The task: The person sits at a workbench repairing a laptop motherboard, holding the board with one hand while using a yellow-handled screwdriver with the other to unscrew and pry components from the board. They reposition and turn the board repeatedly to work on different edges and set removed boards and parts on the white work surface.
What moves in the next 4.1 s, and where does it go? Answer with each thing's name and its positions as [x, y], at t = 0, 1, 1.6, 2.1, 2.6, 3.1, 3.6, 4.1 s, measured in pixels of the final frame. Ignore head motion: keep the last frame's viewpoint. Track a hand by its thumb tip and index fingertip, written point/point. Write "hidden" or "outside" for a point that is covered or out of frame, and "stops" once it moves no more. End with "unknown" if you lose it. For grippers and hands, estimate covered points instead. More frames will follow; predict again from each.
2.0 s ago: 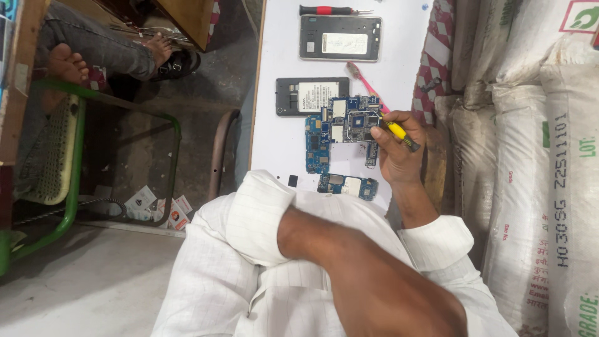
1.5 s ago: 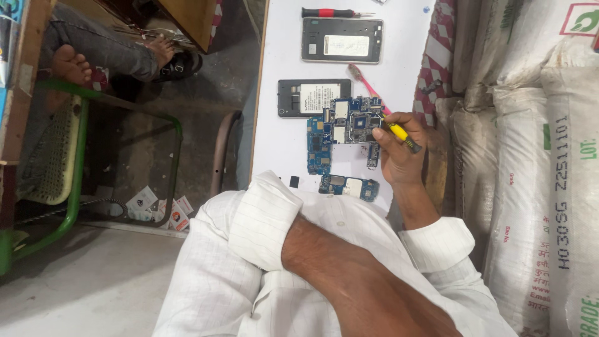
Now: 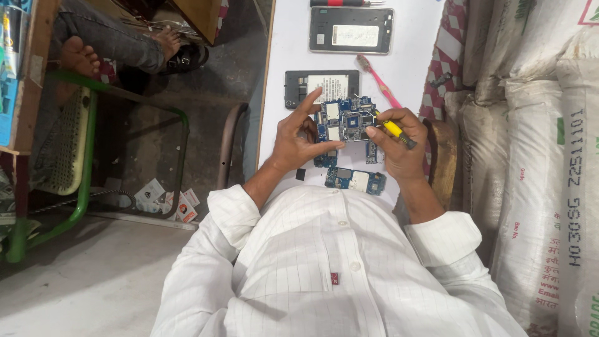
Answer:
left hand: [340, 147]/[319, 89] [343, 151]/[325, 98] [341, 146]/[322, 101] [340, 146]/[322, 104] [340, 147]/[321, 103] [340, 149]/[320, 106] [342, 152]/[321, 94] [343, 155]/[327, 98]

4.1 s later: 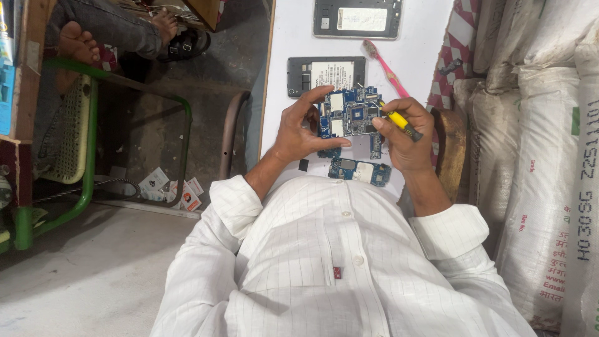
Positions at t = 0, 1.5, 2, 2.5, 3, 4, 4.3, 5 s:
yellow-handled screwdriver: [399, 121] [402, 118] [403, 119] [407, 119] [409, 121] [411, 126] [409, 125] [406, 124]
left hand: [347, 146]/[332, 87] [344, 137]/[328, 83] [344, 136]/[326, 90] [346, 138]/[324, 95] [349, 140]/[326, 97] [351, 143]/[331, 104] [353, 144]/[335, 104] [348, 141]/[326, 96]
right hand: [378, 121]/[385, 109] [379, 118]/[389, 107] [381, 120]/[392, 107] [383, 122]/[396, 107] [385, 123]/[400, 107] [388, 127]/[402, 115] [386, 125]/[399, 113] [383, 126]/[395, 111]

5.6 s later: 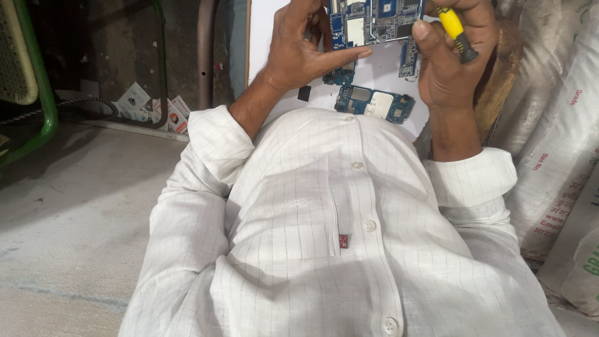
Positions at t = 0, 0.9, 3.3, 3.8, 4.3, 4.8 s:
blue L-shaped motherboard: [376, 19] [369, 17] outside [353, 2] outside outside
yellow-handled screwdriver: [452, 25] [468, 49] [398, 39] [392, 45] [409, 33] [426, 29]
left hand: [364, 56]/outside [361, 46]/[340, 6] unknown
right hand: [420, 29]/[438, 6] [454, 48]/[449, 16] [372, 47]/[370, 19] [367, 56]/[364, 29] [388, 41]/[388, 11] [400, 35]/[404, 4]

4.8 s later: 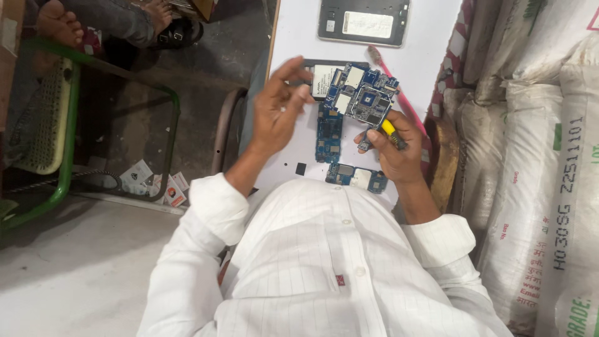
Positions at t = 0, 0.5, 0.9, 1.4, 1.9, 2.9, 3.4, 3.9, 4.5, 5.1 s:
blue L-shaped motherboard: [361, 95] [348, 102] [342, 99] [340, 97] [341, 95] [341, 91] [339, 93] [339, 94] [344, 89] [352, 87]
yellow-handled screwdriver: [389, 129] [378, 131] [373, 126] [373, 124] [375, 124] [376, 123] [375, 125] [374, 126] [378, 123] [395, 118]
left hand: [309, 88]/[301, 55] [322, 98]/[325, 87] [322, 90]/[324, 85] [318, 92]/[321, 86] [320, 87]/[322, 86] [319, 84]/[324, 79] [318, 87]/[323, 81] [317, 88]/[322, 84] [323, 93]/[319, 60] [335, 117]/[324, 66]
right hand: [371, 133]/[371, 112] [359, 136]/[358, 118] [353, 129]/[352, 110] [355, 126]/[354, 109] [357, 125]/[356, 108] [356, 122]/[357, 106] [355, 124]/[355, 107] [356, 124]/[355, 108] [361, 122]/[361, 105] [376, 118]/[378, 97]

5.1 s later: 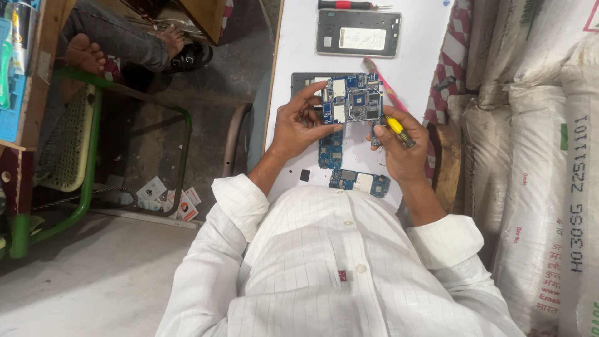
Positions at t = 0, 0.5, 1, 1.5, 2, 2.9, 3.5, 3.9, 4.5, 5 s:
blue L-shaped motherboard: [353, 99] [351, 100] [351, 101] [350, 103] [357, 116] [355, 109] [354, 111] stops
left hand: [338, 129]/[326, 81] [337, 128]/[324, 83] [337, 130]/[324, 87] [336, 131]/[325, 88] [338, 141]/[334, 94] [336, 135]/[330, 90] [337, 135]/[331, 90] stops

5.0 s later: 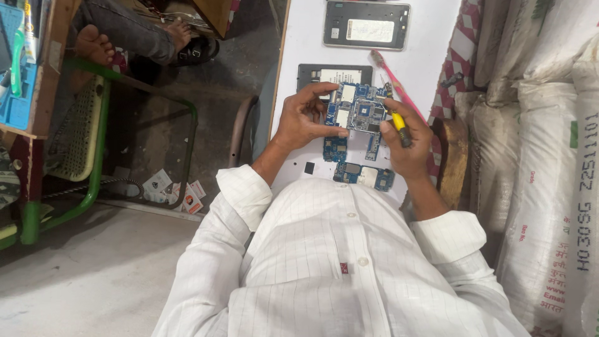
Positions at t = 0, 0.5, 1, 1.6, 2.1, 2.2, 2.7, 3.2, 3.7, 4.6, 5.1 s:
blue L-shaped motherboard: [358, 109] [353, 95] [358, 97] [357, 100] [355, 103] [355, 103] [355, 106] [358, 109] [358, 112] [357, 113] [357, 117]
yellow-handled screwdriver: [399, 122] [392, 124] [398, 127] [399, 130] [396, 133] [396, 133] [398, 132] [402, 130] [405, 130] [426, 138] [418, 137]
left hand: [345, 134]/[337, 87] [345, 123]/[326, 79] [333, 108]/[328, 82] [325, 102]/[330, 88] [328, 105]/[328, 90] [328, 104]/[328, 89] [331, 115]/[326, 91] [343, 132]/[327, 92] [343, 133]/[328, 102] [342, 134]/[327, 98] [341, 137]/[328, 102]
right hand: [382, 124]/[388, 101] [367, 133]/[384, 102] [375, 132]/[390, 108] [375, 132]/[386, 112] [372, 136]/[385, 115] [372, 135]/[385, 115] [377, 136]/[385, 115] [380, 134]/[389, 112] [385, 135]/[392, 113] [420, 137]/[414, 116] [407, 131]/[398, 118]

